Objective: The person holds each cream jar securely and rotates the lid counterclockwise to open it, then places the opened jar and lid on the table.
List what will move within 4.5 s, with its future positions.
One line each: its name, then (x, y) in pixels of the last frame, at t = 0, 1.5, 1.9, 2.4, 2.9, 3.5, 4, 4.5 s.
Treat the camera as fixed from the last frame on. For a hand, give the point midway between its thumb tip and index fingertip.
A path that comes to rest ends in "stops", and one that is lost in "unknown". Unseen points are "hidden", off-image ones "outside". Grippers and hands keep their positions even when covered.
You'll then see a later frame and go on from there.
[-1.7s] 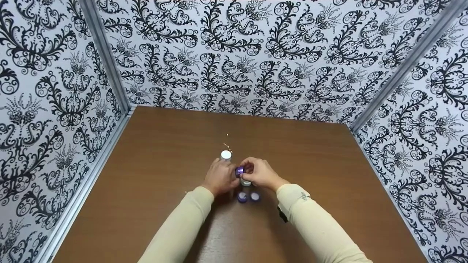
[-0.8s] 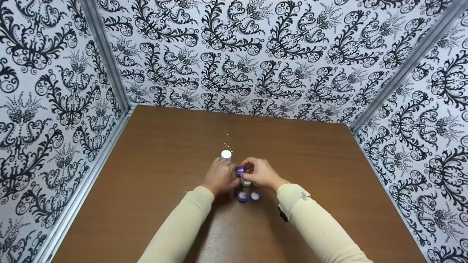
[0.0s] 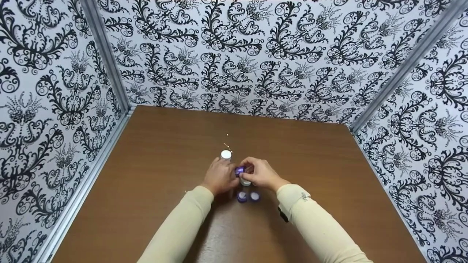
purple lid with white lining: (242, 170) (250, 166) (252, 167) (253, 167) (254, 168) stops
right hand: (242, 174) (251, 169) (252, 170) (253, 170) (253, 171) (254, 172) stops

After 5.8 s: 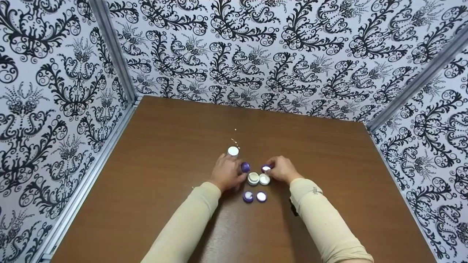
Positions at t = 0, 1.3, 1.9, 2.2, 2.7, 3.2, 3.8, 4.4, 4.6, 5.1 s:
small purple cream jar: (245, 168) (252, 165) stops
left hand: (245, 170) (250, 167) (250, 169) (251, 169) (250, 171) (250, 172) (250, 171) (244, 166) (238, 159) (229, 155)

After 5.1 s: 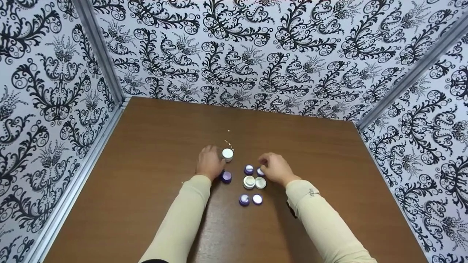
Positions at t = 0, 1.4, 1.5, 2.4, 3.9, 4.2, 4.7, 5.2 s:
small white cream jar: (227, 156) (223, 155) (222, 156) (218, 160) (221, 162) stops
round white lid: (227, 153) (224, 152) (224, 154) (221, 158) (224, 159) stops
left hand: (223, 157) (224, 158) (223, 158) (221, 163) (223, 167) stops
right hand: (262, 166) (238, 164) (236, 163) (224, 160) (226, 163) stops

